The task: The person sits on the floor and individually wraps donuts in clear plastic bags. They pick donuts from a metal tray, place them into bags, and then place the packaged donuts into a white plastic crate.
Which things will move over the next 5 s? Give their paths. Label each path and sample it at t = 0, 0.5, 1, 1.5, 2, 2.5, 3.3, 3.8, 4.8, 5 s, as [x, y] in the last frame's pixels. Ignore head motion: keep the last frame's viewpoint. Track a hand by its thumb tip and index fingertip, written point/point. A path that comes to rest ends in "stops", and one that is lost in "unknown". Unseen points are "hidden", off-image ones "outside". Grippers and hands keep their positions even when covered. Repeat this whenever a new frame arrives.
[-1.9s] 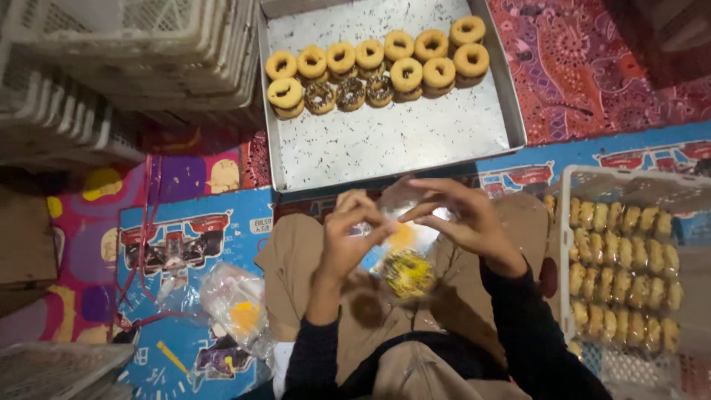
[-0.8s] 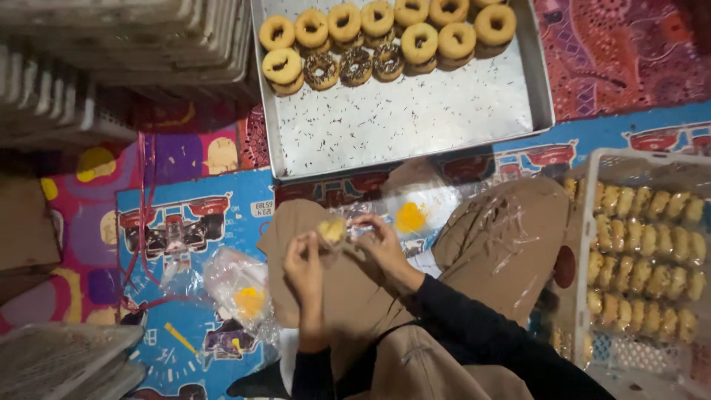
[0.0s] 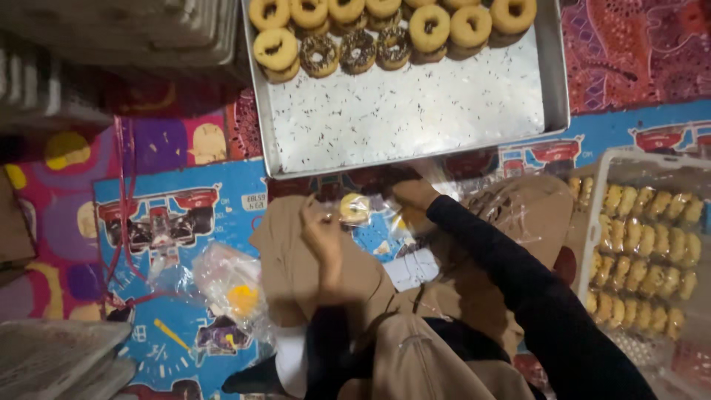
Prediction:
sprinkle donut: [429, 27] [429, 27] [424, 7] [369, 189] [386, 262] [406, 320] [332, 222] [352, 191] [351, 204] [351, 204]
clear bag with yellow logo: [413, 211] [415, 192] [318, 163] [340, 180] [385, 256] [399, 314] [332, 221] [352, 191] [351, 204] [351, 204]
clear bag with yellow logo: hidden hidden hidden hidden hidden hidden hidden [405, 210] [315, 205] [294, 223]
left hand: [336, 207]/[317, 204] [427, 214]/[434, 208] [293, 160]/[303, 154] [312, 177]/[326, 162] [340, 227]/[316, 198] [392, 317]/[383, 320] [309, 229]/[304, 233] [342, 193]/[334, 201] [288, 191]/[300, 191] [263, 216]/[275, 212]
right hand: [390, 193]/[393, 193] [423, 219]/[417, 208] [421, 39]/[402, 22] [381, 212]/[399, 181] [389, 274]/[381, 263] [404, 321]/[402, 306] [352, 214]/[351, 218] [405, 201]/[411, 196] [447, 73]/[424, 43] [455, 42]/[456, 18]

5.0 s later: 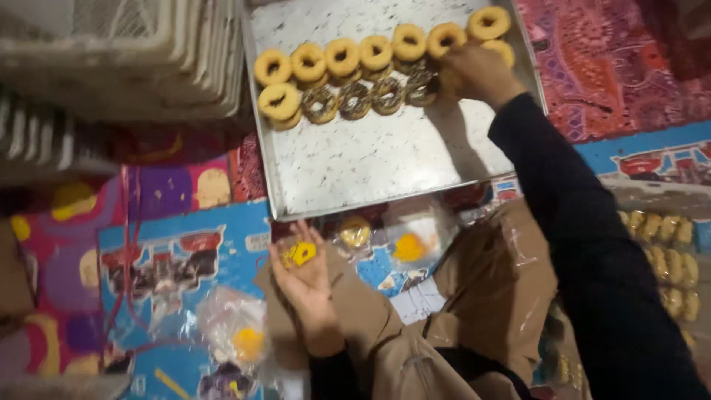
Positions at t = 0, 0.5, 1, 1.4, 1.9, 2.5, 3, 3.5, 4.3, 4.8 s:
sprinkle donut: [354, 232] [354, 232] [354, 232] [354, 232] [354, 232] [354, 232] [369, 240] [696, 359] hidden hidden
sprinkle donut: [458, 73] [377, 263] [405, 290] [456, 320] [379, 328] [342, 272] [370, 227] [706, 356] hidden hidden
clear bag with yellow logo: [300, 253] [353, 249] [401, 289] [447, 320] [373, 314] [341, 274] [368, 227] [705, 356] hidden hidden
left hand: [270, 246]/[282, 242] [322, 237]/[335, 225] [361, 268]/[341, 241] [443, 338]/[436, 341] [343, 284]/[352, 277] [327, 276]/[322, 276] [368, 224]/[362, 227] [579, 366]/[581, 293] [562, 295]/[568, 279] [632, 347]/[633, 334]
right hand: [449, 79]/[449, 58] [391, 286]/[425, 231] [406, 303]/[388, 272] [459, 350]/[452, 333] [443, 279]/[438, 239] [356, 279]/[359, 284] [366, 236]/[366, 221] [657, 364]/outside [668, 217]/[670, 199] [593, 155]/[590, 152]

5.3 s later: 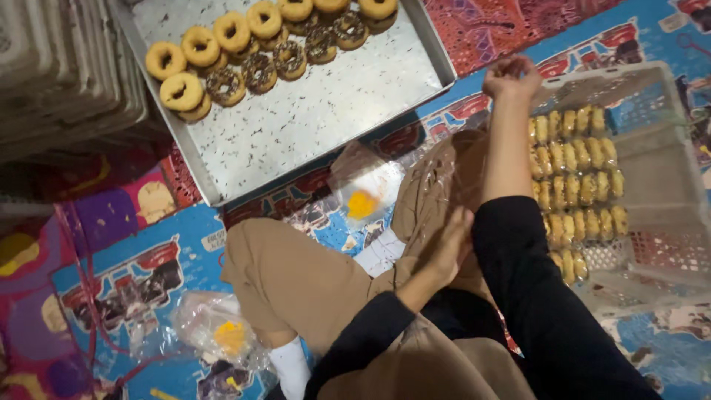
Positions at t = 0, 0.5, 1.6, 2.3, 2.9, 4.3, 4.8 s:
sprinkle donut: [378, 6] [378, 6] [378, 6] [378, 6] [337, 2] [361, 278] [340, 261]
clear bag with yellow logo: hidden hidden [346, 206] [362, 159] [226, 245] [356, 271] [336, 261]
left hand: [465, 219]/[476, 218] [403, 249]/[388, 225] [354, 211]/[355, 212] [391, 202]/[387, 180] [195, 243]/[200, 230] [330, 240]/[329, 225] [336, 277]/[326, 274]
right hand: [524, 56]/[524, 59] [377, 173]/[374, 168] [383, 242]/[375, 232] [368, 199]/[359, 167] [329, 37]/outside [357, 252]/[327, 217] [352, 253]/[345, 239]

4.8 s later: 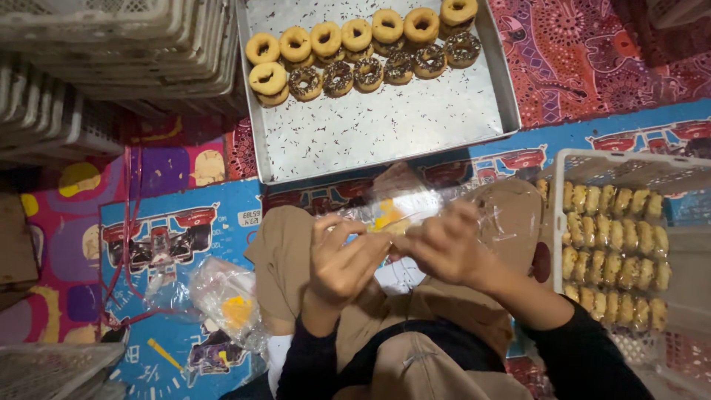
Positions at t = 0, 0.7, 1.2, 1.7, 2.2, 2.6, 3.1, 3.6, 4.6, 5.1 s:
sprinkle donut: [394, 236] [324, 248] [331, 222] [337, 201] stops
sprinkle donut: [268, 78] [268, 78] [268, 78] [268, 78] [257, 67] [287, 112] [325, 185] [412, 249] [326, 233] [335, 230]
clear bag with yellow logo: [392, 233] [325, 251] [330, 224] [334, 201] stops
clear bag with yellow logo: hidden hidden [386, 216] [401, 184] [217, 222] [240, 191] [324, 184] [415, 242] [329, 230] [335, 229]
left hand: [393, 242]/[388, 233] [306, 253]/[302, 259] [350, 207]/[340, 201] [428, 225]/[433, 208] [192, 229]/[196, 220] [224, 198]/[234, 180] [328, 189]/[315, 158] [397, 224]/[393, 218] [304, 215]/[301, 219] [323, 233]/[313, 237]
right hand: [406, 233]/[405, 217] [343, 245]/[344, 255] [393, 217]/[391, 216] [416, 223]/[408, 203] [257, 81]/[248, 54] [291, 124]/[305, 69] [367, 209]/[370, 156] [425, 218]/[420, 176] [350, 221]/[348, 212] [376, 229]/[377, 228]

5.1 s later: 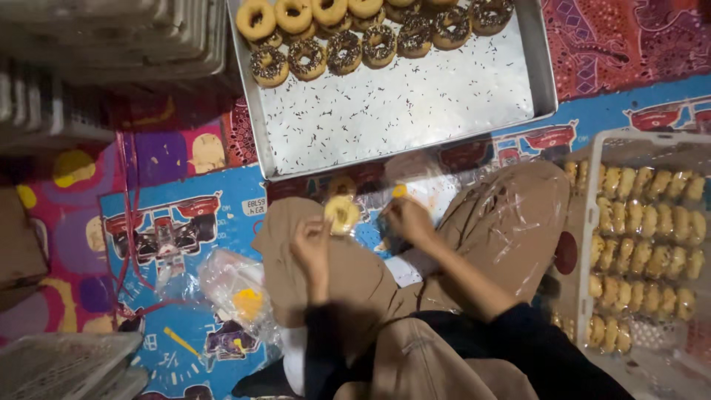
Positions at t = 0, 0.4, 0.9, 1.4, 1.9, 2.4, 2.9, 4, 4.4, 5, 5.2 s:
sprinkle donut: [341, 213] [351, 187] [339, 182] [339, 182] [339, 182] [339, 182] [339, 182] [339, 182] [339, 182] hidden hidden
chocolate sprinkle donut: [343, 52] [343, 52] [343, 52] [334, 40] [385, 181] [341, 178] [413, 257] [325, 233] [329, 224] [352, 178] [328, 208]
clear bag with yellow logo: [341, 216] [351, 187] [339, 178] [339, 178] [339, 178] [339, 178] [339, 178] [339, 178] [339, 178] hidden hidden
clear bag with yellow logo: hidden [402, 197] [400, 166] [256, 194] [310, 164] [346, 193] [417, 263] [328, 236] [329, 229] [352, 178] [328, 209]
left hand: [329, 218]/[318, 222] [354, 189]/[340, 183] [376, 206]/[359, 168] [221, 192]/[230, 177] [284, 161]/[301, 137] [347, 195]/[344, 156] [383, 224]/[384, 210] [303, 224]/[301, 224] [315, 237]/[312, 238] [358, 169]/[331, 174] [337, 227]/[303, 193]
right hand: [385, 212]/[386, 211] [402, 193]/[404, 191] [391, 223]/[393, 173] [322, 60]/[332, 4] [381, 213]/[435, 119] [390, 218]/[390, 170] [416, 257]/[389, 215] [351, 223]/[347, 210] [348, 233]/[350, 234] [343, 181]/[342, 176] [330, 242]/[329, 194]

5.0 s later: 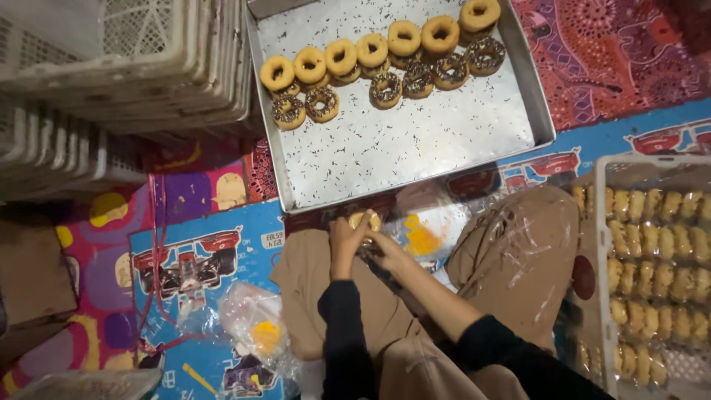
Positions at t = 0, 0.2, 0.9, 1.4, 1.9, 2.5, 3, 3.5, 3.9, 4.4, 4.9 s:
chocolate sprinkle donut: [364, 222] [343, 253] [634, 316] outside hidden hidden hidden hidden hidden hidden hidden
chocolate sprinkle donut: [386, 89] [386, 89] [386, 89] [386, 89] [386, 89] [386, 89] [386, 89] [386, 89] [386, 89] [387, 184] [351, 239]
clear bag with yellow logo: [364, 222] [343, 253] [634, 316] hidden hidden hidden hidden hidden hidden hidden hidden
clear bag with yellow logo: hidden hidden hidden hidden hidden [422, 256] [429, 252] [452, 248] [293, 247] [307, 226] [349, 255]
left hand: [369, 214]/[344, 220] [351, 270]/[319, 238] [541, 337]/[539, 284] [494, 288]/[500, 276] [414, 285]/[415, 276] [411, 285]/[405, 274] [423, 252]/[392, 243] [479, 280]/[484, 275] [275, 249]/[282, 240] [289, 232]/[295, 218] [353, 264]/[329, 226]
right hand: [356, 225]/[355, 221] [345, 284]/[343, 239] [610, 336]/[640, 307] [689, 354]/outside [536, 264]/[543, 251] [409, 231]/[406, 223] [414, 232]/[409, 216] [471, 281]/[458, 262] [372, 159]/[374, 144] [386, 213]/[403, 144] [392, 296]/[410, 223]

